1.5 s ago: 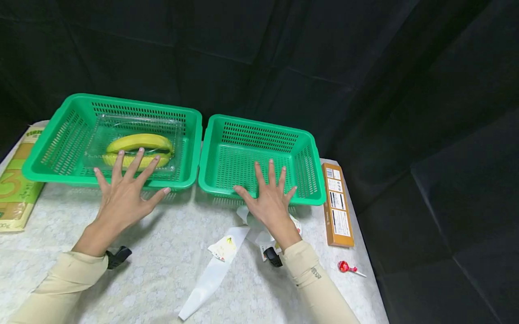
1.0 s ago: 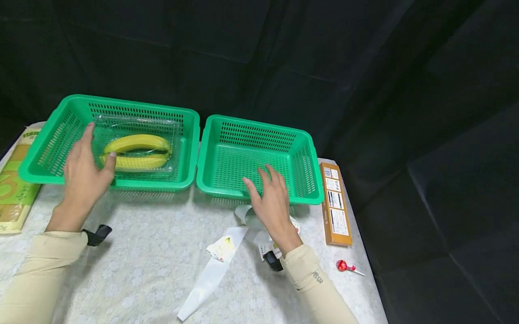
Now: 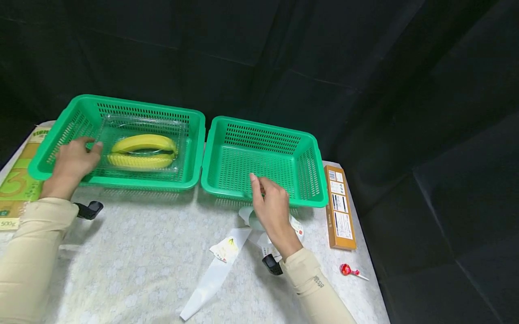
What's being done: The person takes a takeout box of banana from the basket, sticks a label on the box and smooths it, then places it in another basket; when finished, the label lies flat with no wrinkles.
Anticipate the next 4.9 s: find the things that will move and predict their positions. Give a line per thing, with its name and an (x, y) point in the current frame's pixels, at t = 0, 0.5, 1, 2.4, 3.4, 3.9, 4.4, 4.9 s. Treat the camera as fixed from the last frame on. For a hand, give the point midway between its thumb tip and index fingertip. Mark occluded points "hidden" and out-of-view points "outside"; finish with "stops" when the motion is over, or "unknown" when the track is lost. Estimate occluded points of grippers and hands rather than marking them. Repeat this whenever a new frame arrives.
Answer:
clear plastic box of bananas: (143, 147) (144, 144) (143, 133) (154, 172) (154, 223) stops
left hand: (113, 140) (114, 136) (108, 130) (117, 170) (126, 227) (130, 222) stops
right hand: (261, 183) (251, 182) (231, 171) (222, 180) (212, 228) (215, 224) stops

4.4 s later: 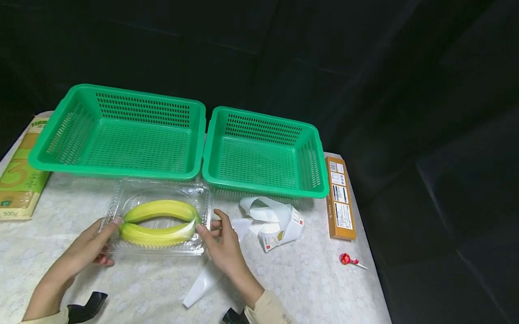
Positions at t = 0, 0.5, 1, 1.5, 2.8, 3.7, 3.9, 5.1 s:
right hand: (219, 214) (217, 213) (218, 212) (228, 218) (236, 236) (235, 240) (237, 240) (240, 235)

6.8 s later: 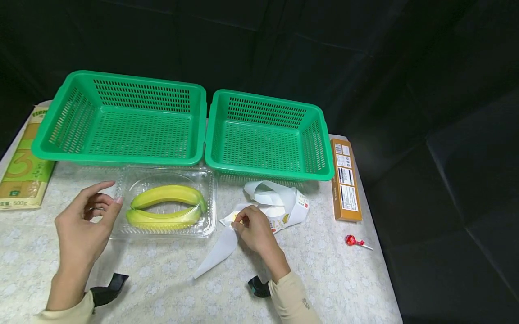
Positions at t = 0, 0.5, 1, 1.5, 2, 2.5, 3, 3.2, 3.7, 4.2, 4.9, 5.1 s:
white banana sticker label: (230, 219) (230, 218) (230, 219) (229, 218) (229, 219) (230, 219) (230, 219) (230, 219) (233, 218) (241, 212) (247, 208) (247, 208)
left hand: (137, 190) (239, 245) (250, 250) (246, 249) stops
right hand: (246, 221) (246, 220) (246, 220) (246, 221) (246, 219) (248, 219) (248, 218) (250, 217) (252, 216) (259, 208) (262, 203) (261, 203)

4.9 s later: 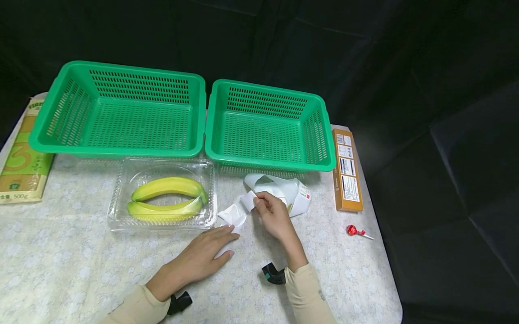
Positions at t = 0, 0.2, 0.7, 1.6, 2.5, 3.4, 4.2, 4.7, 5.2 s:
clear plastic box of bananas: (165, 195) (165, 195) (165, 195) (165, 195) (171, 195) (179, 197) stops
white banana sticker label: (248, 201) (248, 201) (245, 200) (244, 196) (231, 178) (205, 171) (187, 174) stops
left hand: (247, 240) (246, 241) (248, 242) (132, 173) (144, 178) (156, 179) (158, 179) unknown
right hand: (263, 195) (263, 195) (260, 195) (259, 193) (247, 176) (221, 168) (206, 177) stops

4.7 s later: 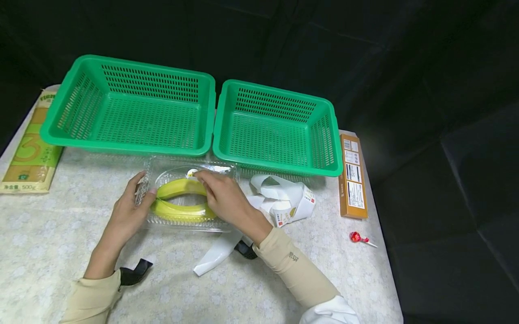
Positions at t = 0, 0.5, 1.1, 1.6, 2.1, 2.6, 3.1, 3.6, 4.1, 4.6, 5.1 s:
right hand: (212, 179) (212, 178) (209, 178) (207, 178) (207, 179) (208, 185) (209, 192) (203, 195) (196, 200) (198, 211) (195, 191)

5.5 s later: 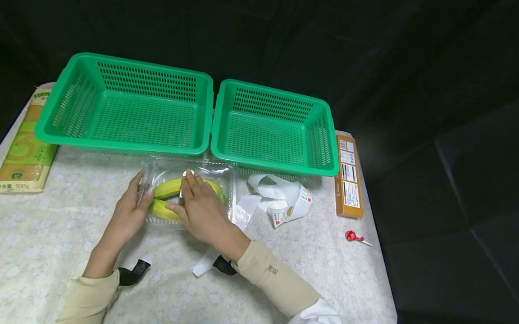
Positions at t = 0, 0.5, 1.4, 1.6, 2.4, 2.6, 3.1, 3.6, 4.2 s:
left hand: (163, 176) (161, 177) (161, 177) (162, 176) (161, 175) (159, 174) (153, 176) (152, 184) (149, 191)
right hand: (191, 189) (183, 208) unknown

